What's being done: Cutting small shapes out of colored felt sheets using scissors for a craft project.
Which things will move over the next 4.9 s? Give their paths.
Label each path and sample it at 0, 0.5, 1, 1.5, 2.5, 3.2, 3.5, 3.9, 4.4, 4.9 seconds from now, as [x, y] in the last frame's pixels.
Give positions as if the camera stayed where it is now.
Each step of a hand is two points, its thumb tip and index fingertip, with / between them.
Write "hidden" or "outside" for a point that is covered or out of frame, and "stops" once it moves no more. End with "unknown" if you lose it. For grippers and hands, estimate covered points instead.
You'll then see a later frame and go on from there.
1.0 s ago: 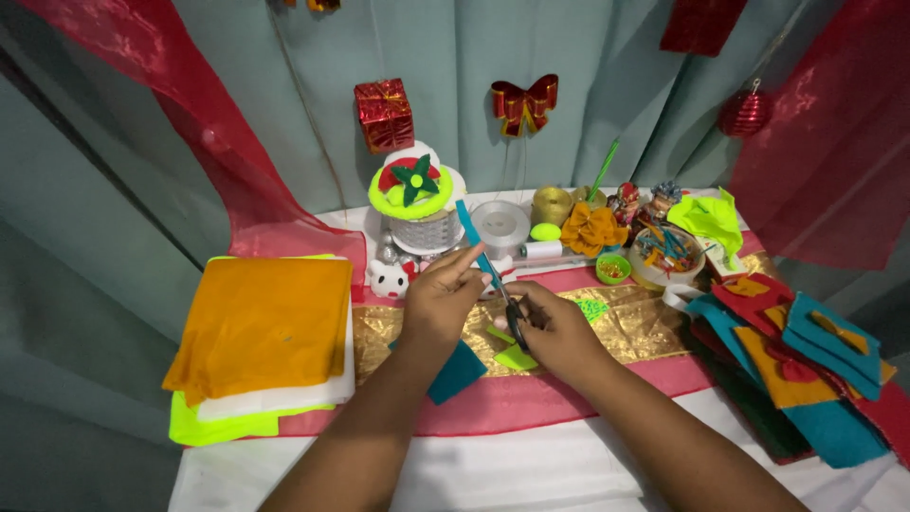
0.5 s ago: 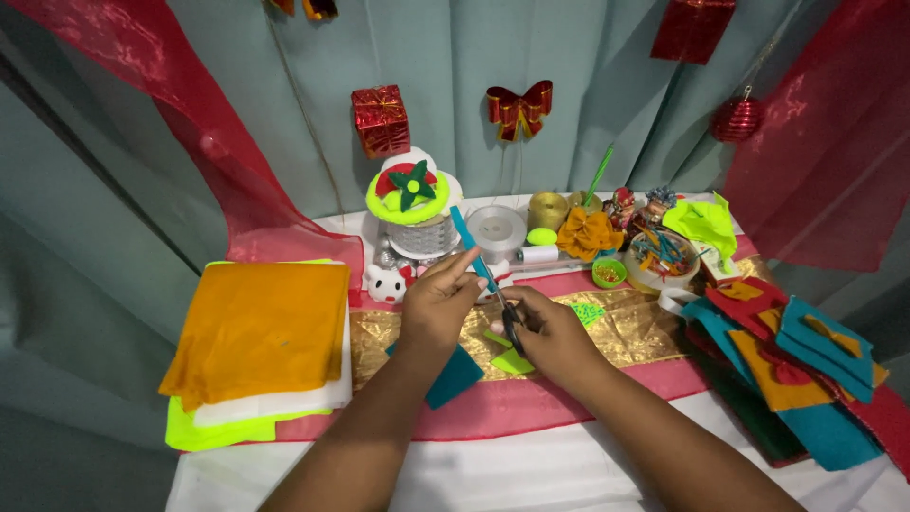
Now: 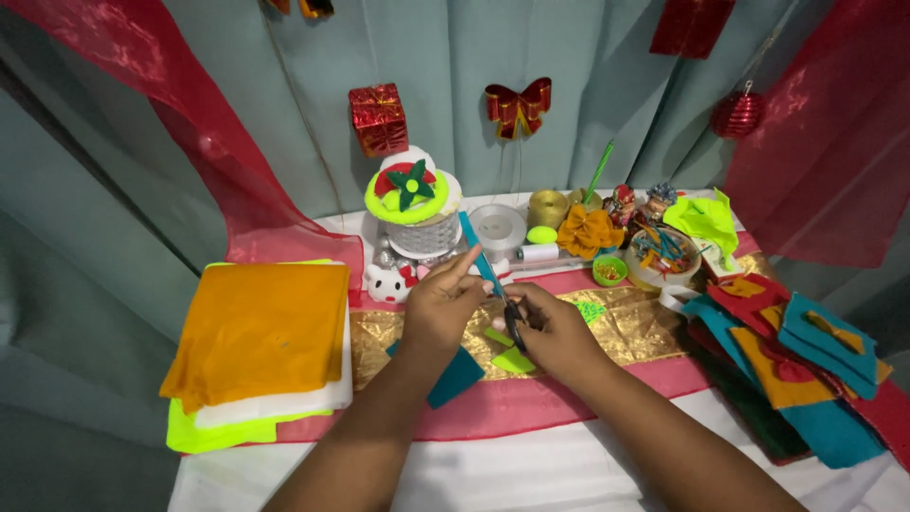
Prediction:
black-handled scissors: [508, 309] [507, 308] [504, 310] [502, 311] [501, 309] [520, 297] [512, 305] [515, 306] [583, 317] [551, 341]
narrow teal felt strip: [473, 247] [474, 250] [465, 256] [467, 260] [468, 260] hidden hidden hidden [487, 282] [490, 281]
left hand: [482, 284]/[474, 242] [483, 289]/[473, 246] [466, 270]/[461, 238] [469, 275]/[465, 246] [470, 276]/[466, 245] [437, 302]/[446, 295] [458, 277]/[466, 273] [494, 293]/[499, 287] [485, 287]/[486, 277] [487, 289]/[493, 289]
right hand: [506, 323]/[498, 290] [507, 323]/[498, 290] [505, 331]/[494, 294] [499, 333]/[498, 281] [489, 333]/[487, 275] [509, 316]/[509, 266] [516, 314]/[500, 276] [519, 314]/[500, 274] [583, 322]/[576, 307] [557, 360]/[566, 347]

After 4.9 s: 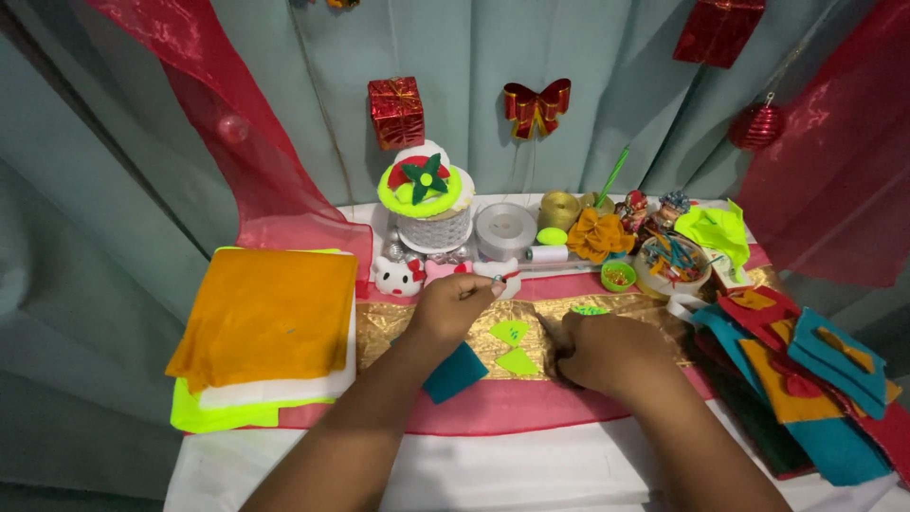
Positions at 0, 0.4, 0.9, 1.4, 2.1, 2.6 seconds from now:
right hand: [562, 363]/[572, 350] [557, 347]/[564, 341] [524, 260]/[510, 252] [520, 272]/[502, 271] [511, 280]/[508, 276] [521, 274]/[519, 280]

